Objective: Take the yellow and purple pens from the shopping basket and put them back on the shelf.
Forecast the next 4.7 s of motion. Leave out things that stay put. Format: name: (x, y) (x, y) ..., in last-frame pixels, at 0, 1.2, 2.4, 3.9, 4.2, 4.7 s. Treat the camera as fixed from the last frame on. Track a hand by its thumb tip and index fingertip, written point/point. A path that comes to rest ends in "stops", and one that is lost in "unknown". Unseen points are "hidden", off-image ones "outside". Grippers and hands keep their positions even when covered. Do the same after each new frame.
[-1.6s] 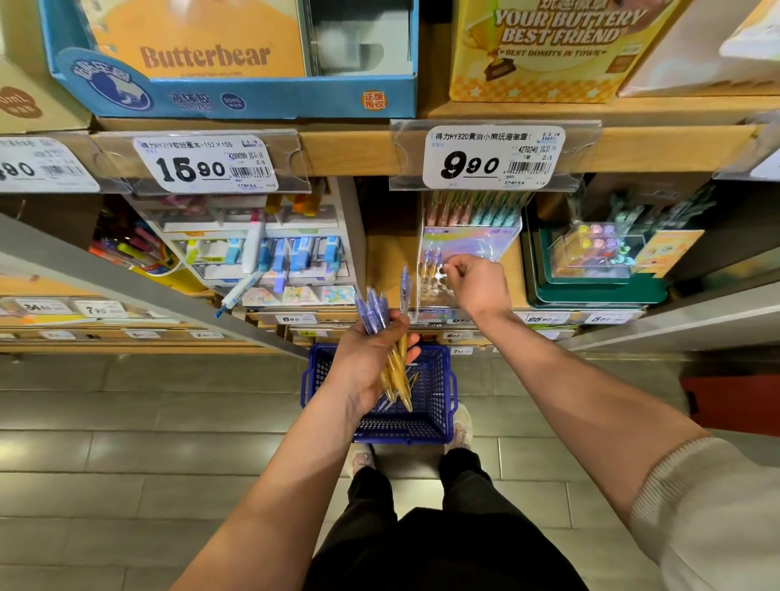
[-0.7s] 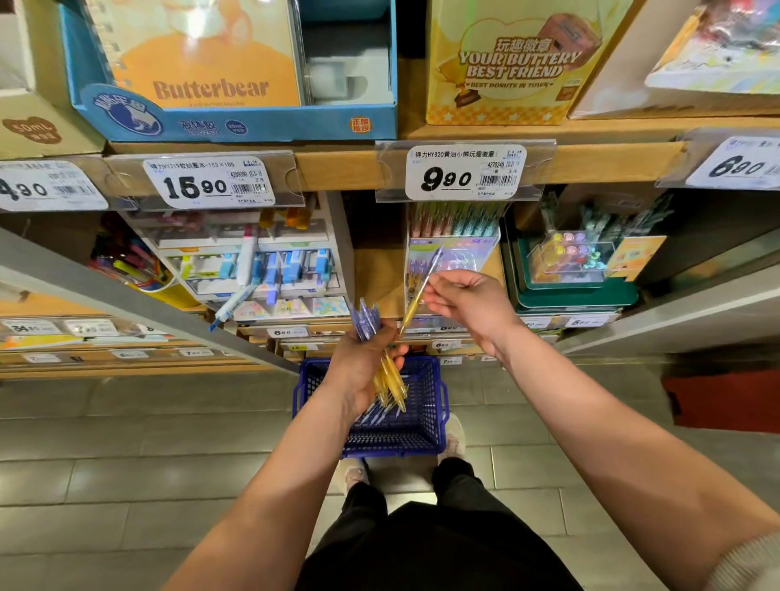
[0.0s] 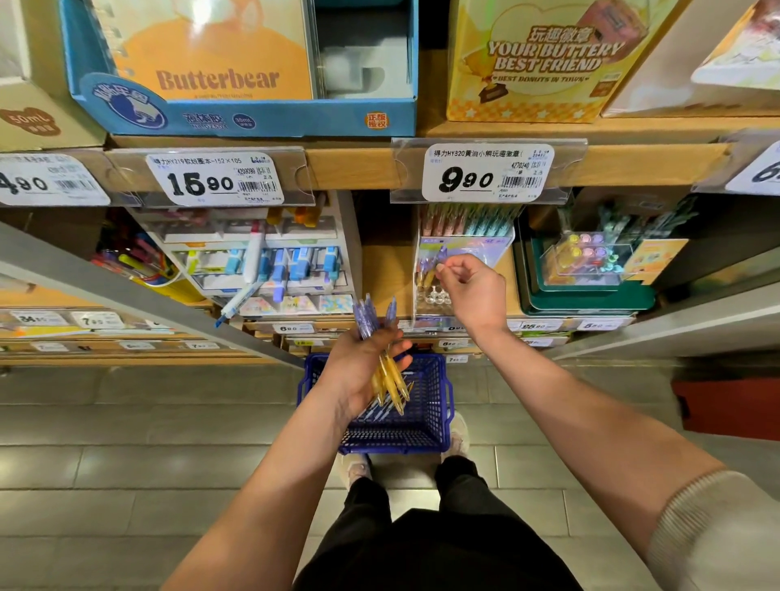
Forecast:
yellow and purple pen: hidden (410, 319) (438, 272) hidden hidden hidden
yellow and purple pen: hidden hidden hidden (449, 284) (444, 271) (425, 279)
left hand: (398, 329)/(396, 326) (406, 312)/(414, 318) (401, 315)/(405, 316) (396, 317)/(397, 322) (393, 323)/(404, 320) (392, 324)/(395, 319)
right hand: (440, 270)/(440, 269) (419, 313)/(414, 308) (450, 267)/(448, 264) (467, 276)/(465, 271) (456, 269)/(457, 265) (426, 272)/(428, 265)

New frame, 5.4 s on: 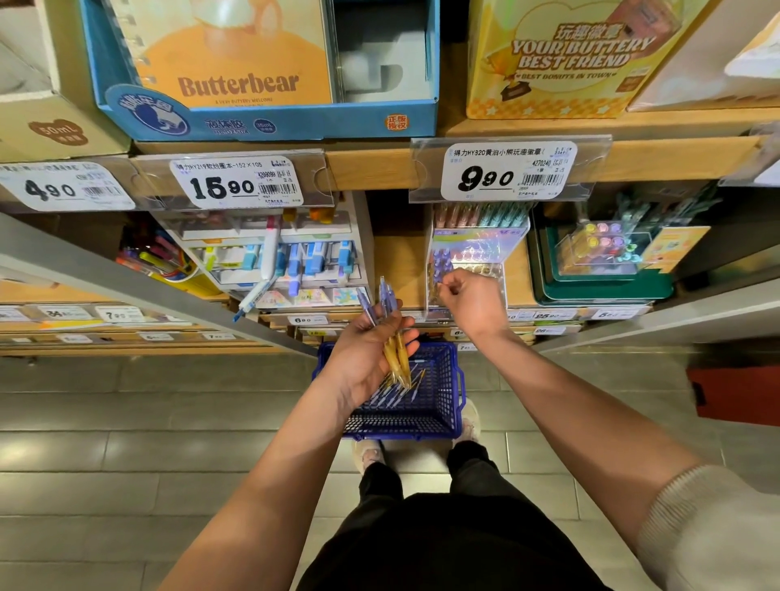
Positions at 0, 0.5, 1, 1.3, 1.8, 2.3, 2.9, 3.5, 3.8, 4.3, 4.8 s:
bunch of yellow and purple pens: (390, 336) (404, 336) (405, 339) (393, 343) (392, 340) (390, 343) (390, 349) (408, 342) (410, 346) hidden hidden
yellow and purple pen: hidden (419, 334) (442, 314) (467, 268) (454, 275) (445, 280) hidden hidden hidden hidden hidden
yellow and purple pen: hidden hidden hidden hidden hidden hidden hidden (415, 326) (422, 329) (452, 279) hidden
left hand: (399, 319)/(403, 312) (425, 321)/(426, 315) (422, 313)/(430, 317) (403, 317)/(411, 322) (400, 314)/(401, 320) (401, 317)/(402, 324) (398, 330)/(399, 330) (421, 322)/(427, 322) (421, 324)/(432, 323) (390, 316)/(414, 319) (394, 323)/(406, 324)
right hand: (446, 288)/(441, 287) (431, 294)/(430, 301) (460, 285)/(458, 282) (482, 260)/(483, 256) (462, 268)/(464, 259) (457, 271)/(458, 262) (453, 285)/(452, 287) (423, 304)/(421, 305) (432, 313)/(435, 307) (463, 277)/(466, 274) (448, 296)/(446, 297)

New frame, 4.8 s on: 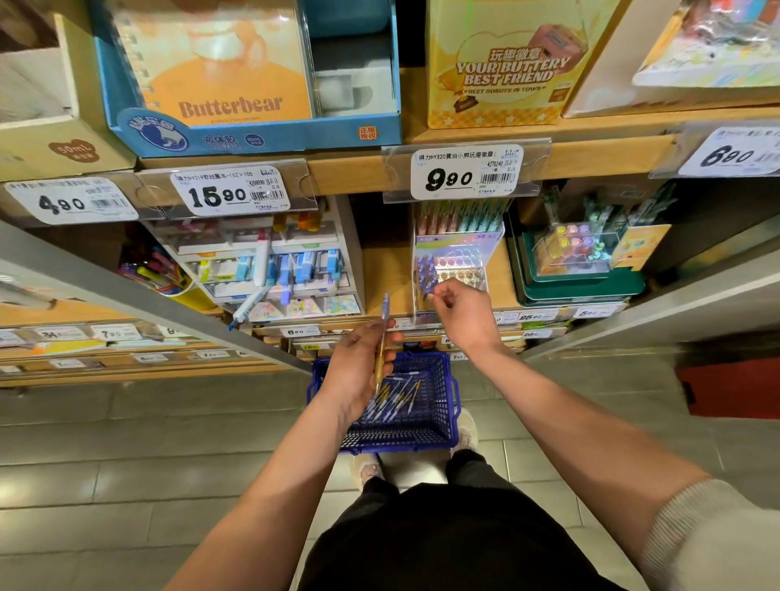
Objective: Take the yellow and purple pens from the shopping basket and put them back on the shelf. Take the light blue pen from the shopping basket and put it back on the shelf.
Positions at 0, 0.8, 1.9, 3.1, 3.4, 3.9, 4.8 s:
yellow and purple pen: (381, 342) (404, 345) (438, 288) hidden hidden hidden hidden
left hand: (382, 324)/(395, 325) (409, 335)/(411, 331) (384, 329)/(391, 325) (355, 360)/(375, 370) (335, 407)/(351, 415) (361, 427)/(367, 426) (357, 391)/(363, 399)
right hand: (434, 299)/(432, 299) (433, 321)/(430, 322) (451, 288)/(450, 280) (416, 357)/(417, 343) (391, 402)/(390, 390) (397, 430)/(396, 423) (411, 398)/(414, 403)

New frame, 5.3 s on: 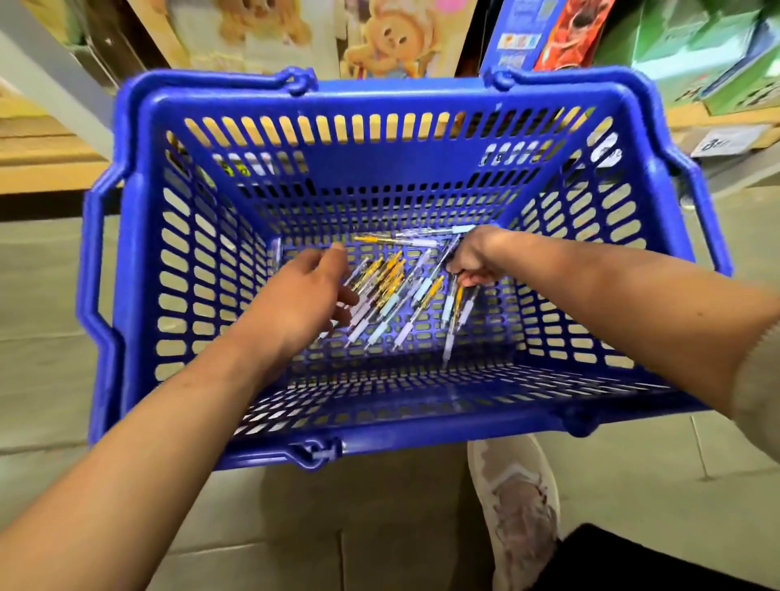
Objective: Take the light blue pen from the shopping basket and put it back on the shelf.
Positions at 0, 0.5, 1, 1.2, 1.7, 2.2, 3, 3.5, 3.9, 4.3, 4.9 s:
bunch of light blue pens: hidden hidden hidden hidden (317, 291) (296, 287) (308, 285) (292, 285) (288, 281) (286, 288) (263, 286)
light blue pen: (435, 271) (352, 271) (335, 279) (324, 291) hidden hidden hidden hidden hidden hidden hidden
light blue pen: hidden hidden (427, 285) (437, 281) (336, 290) hidden hidden hidden hidden hidden hidden
light blue pen: hidden hidden hidden hidden hidden (393, 315) (329, 286) hidden hidden hidden hidden
light blue pen: hidden hidden hidden hidden hidden hidden (397, 291) (397, 291) (400, 285) (348, 276) hidden
left hand: (340, 241)/(349, 272) (371, 262)/(380, 269) (355, 250)/(356, 271) (347, 254)/(351, 273) (327, 251)/(342, 264) (312, 238)/(324, 266) (325, 253)/(343, 267) (320, 244)/(321, 266) (318, 251)/(324, 260) (312, 255)/(321, 263) (284, 243)/(291, 263)
right hand: (453, 267)/(462, 280) (365, 241)/(368, 264) (433, 266)/(439, 268) (441, 269)/(444, 269) (331, 278)/(338, 292) (411, 297)/(420, 279) (335, 230)/(328, 228) (391, 263)/(408, 273) (403, 268)/(412, 273) (341, 256)/(348, 273) (364, 282)/(356, 277)

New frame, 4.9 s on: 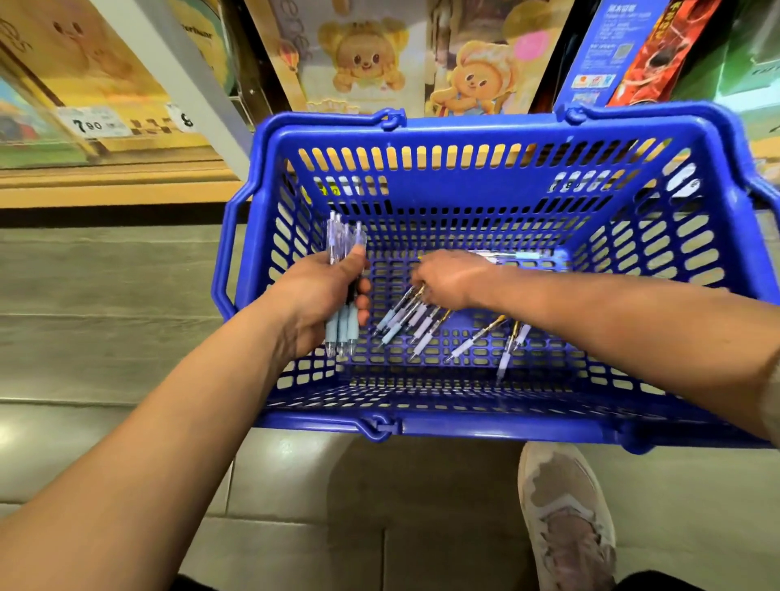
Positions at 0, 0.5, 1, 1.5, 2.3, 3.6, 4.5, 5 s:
bunch of light blue pens: (342, 286) (340, 287) (351, 293) (341, 286) (326, 285) (300, 272) (383, 263) (374, 257)
light blue pen: (403, 317) (403, 317) (376, 311) hidden hidden hidden hidden hidden
light blue pen: hidden hidden (411, 301) (405, 303) (340, 313) hidden hidden hidden
left hand: (364, 251)/(367, 269) (368, 263)/(368, 274) (373, 268)/(384, 278) (386, 265)/(373, 280) (346, 261)/(351, 266) (337, 238)/(330, 250) (409, 243)/(416, 257) (409, 235)/(404, 253)
right hand: (426, 294)/(419, 289) (434, 291)/(430, 293) (367, 244)/(382, 269) (412, 275)/(415, 273) (388, 274)/(395, 283) (350, 285)/(349, 289) (411, 249)/(416, 261) (471, 238)/(465, 247)

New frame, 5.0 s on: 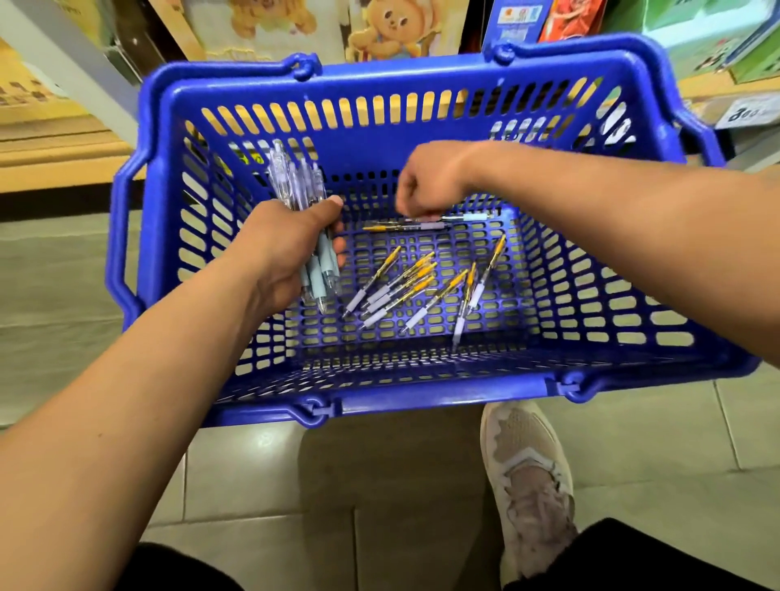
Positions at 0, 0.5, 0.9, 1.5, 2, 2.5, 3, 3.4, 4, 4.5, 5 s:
bunch of light blue pens: (306, 228) (285, 234) (307, 239) (359, 227) (388, 219) hidden hidden hidden hidden hidden hidden
light blue pen: (451, 218) (443, 227) (444, 226) (417, 210) (468, 195) hidden hidden hidden hidden hidden hidden
left hand: (343, 200)/(340, 221) (324, 216)/(306, 227) (342, 222)/(332, 232) (400, 200)/(375, 209) (435, 186)/(445, 197) unknown
right hand: (416, 201)/(411, 212) (465, 224)/(441, 216) (449, 227)/(450, 234) (409, 197)/(407, 195) (460, 194)/(435, 198) unknown

